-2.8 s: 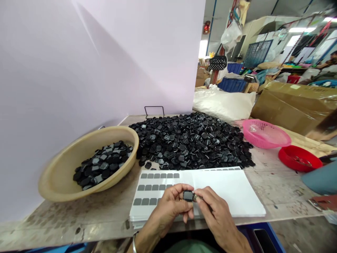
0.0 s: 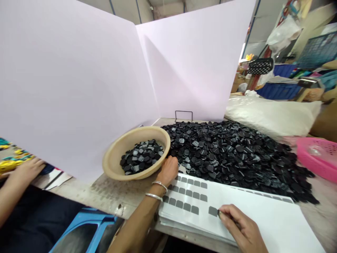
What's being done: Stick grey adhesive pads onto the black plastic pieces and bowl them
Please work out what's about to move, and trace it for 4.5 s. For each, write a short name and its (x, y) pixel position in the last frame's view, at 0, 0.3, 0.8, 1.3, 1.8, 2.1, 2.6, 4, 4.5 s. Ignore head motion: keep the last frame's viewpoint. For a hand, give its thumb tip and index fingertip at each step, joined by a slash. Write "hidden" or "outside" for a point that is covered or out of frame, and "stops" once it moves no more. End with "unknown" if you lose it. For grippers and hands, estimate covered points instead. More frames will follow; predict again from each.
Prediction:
black plastic piece: hidden hidden (214, 209) (211, 203) (215, 206) (215, 206) (216, 206) hidden hidden
grey adhesive pad: (213, 211) (213, 210) (214, 209) (215, 207) (216, 206) (216, 206) (216, 204) hidden hidden
grey adhesive pad: (204, 186) (204, 186) (204, 186) (204, 186) (204, 186) (204, 186) (204, 186) hidden (215, 178)
small thin metal blade tool: (221, 213) (221, 212) (219, 223) (221, 223) (228, 211) (226, 211) (226, 210) hidden hidden
left hand: (176, 165)/(176, 165) (182, 164)/(183, 164) (215, 207)/(217, 198) (220, 216)/(216, 198) (222, 219)/(218, 201) (222, 221)/(219, 202) (222, 220)/(220, 202) (199, 193)/(205, 197) (189, 180)/(193, 181)
right hand: (221, 214)/(219, 217) (222, 214)/(219, 215) (222, 225)/(211, 201) (224, 225)/(213, 204) (229, 213)/(220, 205) (228, 214)/(219, 207) (229, 212)/(220, 205) (214, 187)/(211, 190) (220, 179)/(221, 187)

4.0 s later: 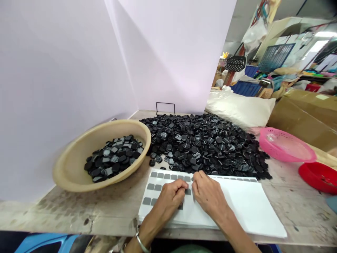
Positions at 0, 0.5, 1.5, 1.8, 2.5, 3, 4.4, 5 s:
black plastic piece: hidden hidden hidden (193, 198) (201, 205) (201, 204) (202, 205) (202, 209)
grey adhesive pad: hidden (199, 173) (208, 196) (200, 211) (203, 204) (202, 204) (203, 204) (203, 209)
small thin metal blade tool: hidden hidden (213, 196) (201, 208) (214, 208) (213, 208) (213, 209) (218, 222)
left hand: (183, 190)/(189, 193) (172, 179)/(176, 179) (179, 160)/(176, 165) (197, 188)/(198, 194) (207, 217)/(205, 199) (206, 216)/(205, 199) (208, 217)/(206, 198) (204, 203)/(205, 203)
right hand: (197, 181)/(194, 184) (203, 173)/(204, 181) (215, 196)/(208, 187) (202, 213)/(194, 200) (215, 209)/(206, 203) (213, 210)/(203, 204) (214, 209)/(205, 206) (212, 211)/(203, 210)

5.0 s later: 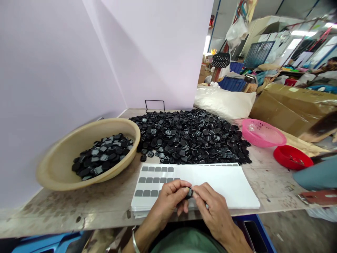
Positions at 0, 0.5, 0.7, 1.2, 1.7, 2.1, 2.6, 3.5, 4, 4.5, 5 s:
black plastic piece: (189, 193) (154, 178) (161, 178) (164, 177) hidden hidden hidden hidden hidden hidden hidden
grey adhesive pad: (177, 181) (177, 181) (177, 181) (177, 181) (177, 181) (177, 181) (179, 193) (186, 205) (189, 215) (189, 190) (188, 190)
small thin metal blade tool: (203, 202) (198, 184) (184, 183) (182, 180) (185, 178) (186, 183) (187, 191) (190, 201) (194, 207) (200, 194) (200, 196)
left hand: (190, 187)/(192, 188) (164, 177)/(164, 175) (169, 177)/(168, 178) (169, 177)/(170, 177) (163, 158)/(162, 158) (172, 174)/(176, 178) (161, 159)/(162, 158) (189, 195)/(192, 193) (194, 202)/(192, 187) stops
right hand: (198, 194)/(190, 194) (199, 184)/(195, 185) (189, 183)/(187, 186) (182, 180)/(182, 184) (188, 177)/(186, 180) (185, 180)/(182, 183) (186, 190)/(187, 197) (192, 200)/(185, 186) (196, 209)/(187, 194) (201, 195)/(192, 188) (200, 195)/(191, 188)

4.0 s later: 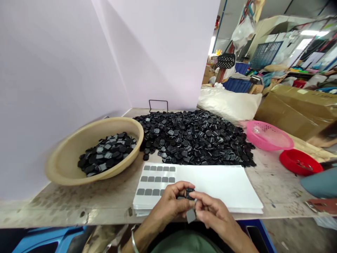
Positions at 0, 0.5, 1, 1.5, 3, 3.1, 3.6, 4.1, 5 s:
grey adhesive pad: (191, 216) (191, 191) (190, 191) (191, 193) hidden hidden hidden hidden hidden
grey adhesive pad: (172, 180) (172, 180) (172, 180) (172, 180) (172, 180) (172, 180) (187, 189) (194, 187) (187, 188)
small thin metal blade tool: (195, 208) (202, 195) (202, 197) (202, 200) hidden hidden (193, 189) (199, 188) (197, 190)
left hand: (195, 203)/(194, 188) (195, 202)/(195, 188) (195, 201)/(194, 187) (192, 189)/(193, 190) (174, 217)/(178, 186) (174, 218)/(178, 187) (149, 158)/(150, 157) (150, 155)/(154, 154) (191, 198)/(189, 185)
right hand: (198, 210)/(189, 195) (203, 196)/(194, 189) (202, 196)/(193, 189) (200, 197)/(191, 193) (179, 180)/(177, 183) (178, 179)/(177, 182) (194, 186)/(196, 195) (200, 187)/(199, 193) (199, 192)/(192, 188)

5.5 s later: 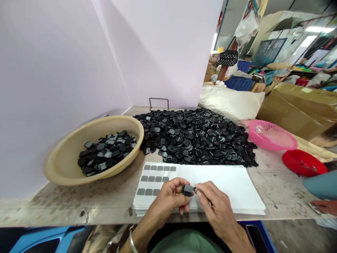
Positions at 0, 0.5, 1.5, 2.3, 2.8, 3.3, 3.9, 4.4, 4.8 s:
black plastic piece: hidden hidden hidden hidden hidden (177, 169) (187, 191) stops
grey adhesive pad: (173, 169) (173, 169) (173, 169) (186, 177) (197, 188) (186, 200) (191, 214) (190, 187) (190, 188)
small thin metal blade tool: (200, 192) (199, 194) hidden (192, 176) (203, 188) (191, 200) (196, 194) (200, 189) (200, 192)
left hand: (192, 200)/(191, 186) (192, 200)/(191, 186) (161, 178)/(164, 164) (167, 172)/(169, 164) (163, 156)/(167, 157) (174, 165)/(179, 173) (195, 199)/(192, 185) (196, 197)/(193, 183) (197, 198)/(194, 186)
right hand: (201, 193)/(193, 188) (200, 194)/(191, 190) (184, 169)/(182, 173) (190, 175)/(191, 182) (203, 186)/(202, 193) (194, 198)/(187, 182) (195, 211)/(184, 192) (201, 190)/(194, 186) (201, 192)/(193, 190)

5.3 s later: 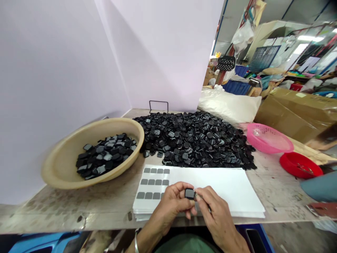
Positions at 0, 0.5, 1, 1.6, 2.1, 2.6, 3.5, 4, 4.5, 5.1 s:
grey adhesive pad: (172, 197) (172, 197) (172, 197) (181, 199) (184, 195) (185, 195) hidden hidden (194, 208) (193, 189)
small thin metal blade tool: (200, 197) (192, 196) (179, 195) (189, 196) (190, 194) (191, 194) hidden hidden hidden (201, 190)
left hand: (198, 202)/(194, 190) (175, 182)/(176, 184) (167, 174)/(170, 176) (141, 155)/(143, 152) (149, 155)/(153, 151) (147, 157)/(151, 156) (154, 157)/(160, 154) unknown
right hand: (200, 197)/(193, 196) (198, 199)/(194, 203) (185, 197)/(180, 201) (187, 197)/(188, 204) (191, 194)/(190, 198) (192, 193)/(192, 199) unknown

